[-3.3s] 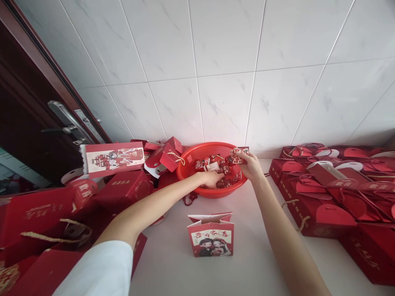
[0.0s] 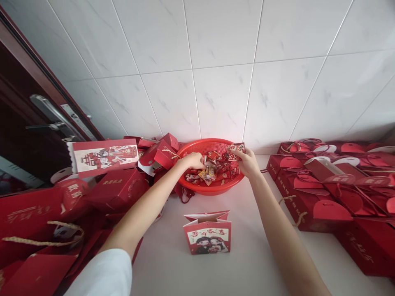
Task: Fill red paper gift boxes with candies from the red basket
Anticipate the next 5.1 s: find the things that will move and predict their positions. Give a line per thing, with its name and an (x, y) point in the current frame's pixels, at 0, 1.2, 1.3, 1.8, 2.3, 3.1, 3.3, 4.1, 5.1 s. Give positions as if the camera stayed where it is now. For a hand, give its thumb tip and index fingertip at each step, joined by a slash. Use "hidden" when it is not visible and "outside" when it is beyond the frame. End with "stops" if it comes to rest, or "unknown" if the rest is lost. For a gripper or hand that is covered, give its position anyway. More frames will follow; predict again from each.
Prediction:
left hand: (205, 171)/(204, 169) (199, 188)/(200, 182) (205, 183)/(204, 179) (213, 157)/(217, 167) (209, 157)/(215, 156) (220, 148)/(215, 154) (222, 150)/(217, 156) (222, 148)/(217, 153) (202, 169)/(211, 170)

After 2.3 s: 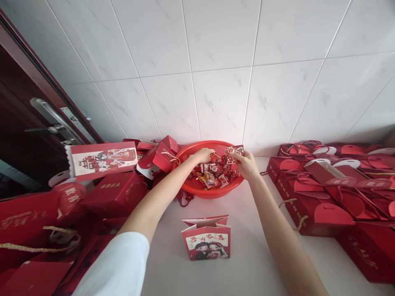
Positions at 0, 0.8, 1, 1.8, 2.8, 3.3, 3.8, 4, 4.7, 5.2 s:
left hand: (209, 160)/(214, 159) (219, 151)/(215, 156) (221, 153)/(216, 159) (221, 150)/(216, 155) (201, 171)/(210, 173) (203, 184)/(205, 181) (210, 179)/(219, 178) (211, 181)/(223, 176) (222, 166)/(219, 160) (217, 166)/(215, 153)

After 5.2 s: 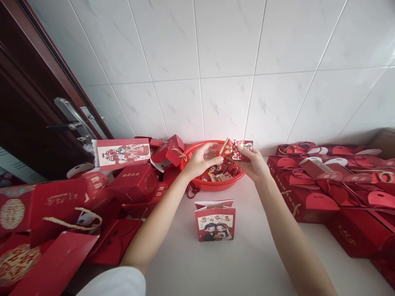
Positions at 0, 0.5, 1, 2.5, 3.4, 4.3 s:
red gift box with cartoon bride and groom: (215, 223) (222, 216) (230, 198) (227, 202) (229, 199) (230, 189)
handful of red and white wrapped candies: (238, 150) (252, 157) (243, 168) (238, 167) hidden hidden
left hand: (223, 158)/(221, 148) (221, 197)/(223, 194) (233, 194)/(235, 174) (224, 199)/(232, 180) (222, 190)/(232, 178) (222, 166)/(223, 158)
right hand: (238, 145)/(237, 146) (250, 158)/(249, 153) (240, 172)/(238, 167) (227, 170)/(231, 170) (239, 162)/(237, 161) (237, 166)/(232, 164)

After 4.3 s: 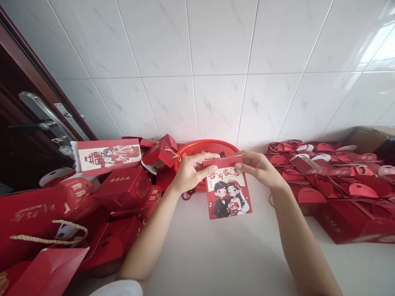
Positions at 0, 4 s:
red gift box with cream illustrated panel and scalloped top: (108, 156) (111, 130)
left hand: (220, 167)/(220, 159) (86, 109)/(76, 113)
right hand: (235, 166)/(229, 164) (281, 221)/(279, 223)

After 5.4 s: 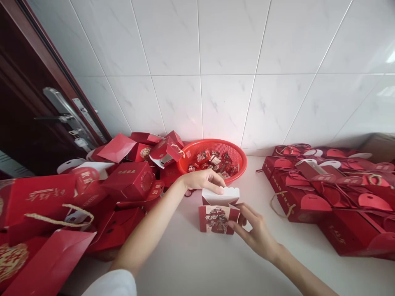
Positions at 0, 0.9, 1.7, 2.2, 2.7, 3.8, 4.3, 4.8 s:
handful of red wrapped candies: hidden (232, 152) (231, 146) (232, 144) (237, 150) (238, 150) (235, 154) (238, 153)
left hand: (227, 197)/(227, 194) (226, 161)/(230, 156) (231, 146)/(228, 146) (233, 147)/(232, 147) unknown
right hand: (232, 218)/(231, 214) (233, 145)/(234, 145) (229, 146)/(232, 145) (232, 142)/(229, 144) (239, 141)/(236, 147) (238, 142)/(239, 148) (233, 148)/(234, 152) (236, 151)/(237, 154)

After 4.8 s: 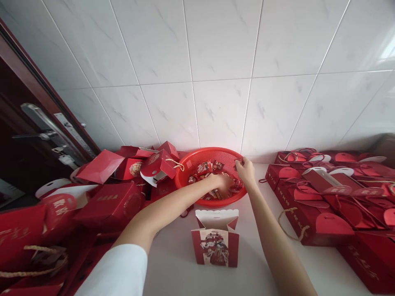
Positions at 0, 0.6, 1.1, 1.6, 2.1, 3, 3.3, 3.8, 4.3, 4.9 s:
red gift box with cream illustrated panel and scalloped top: (215, 242) (215, 242) (215, 242) (215, 242) (215, 242) (215, 242) (218, 240) (230, 222) stops
handful of red wrapped candies: (239, 164) (239, 165) (240, 164) (241, 163) (242, 162) (240, 161) (240, 174) (224, 191) (231, 194) (234, 193)
left hand: (229, 198)/(231, 193) (227, 186)/(225, 182) (226, 192)/(229, 189) (225, 176)/(223, 178) (229, 162)/(222, 165) (222, 169)/(221, 164) (214, 220)/(220, 217) (217, 215)/(224, 202) (216, 215)/(229, 195) (216, 216)/(229, 199)
right hand: (237, 161)/(237, 165) (236, 159)/(238, 164) (237, 157)/(240, 163) (240, 155)/(240, 159) (243, 154)/(244, 156) (245, 157)/(241, 151) (246, 173)/(242, 167) (229, 191)/(224, 190) (234, 199)/(227, 202) (231, 200)/(225, 205)

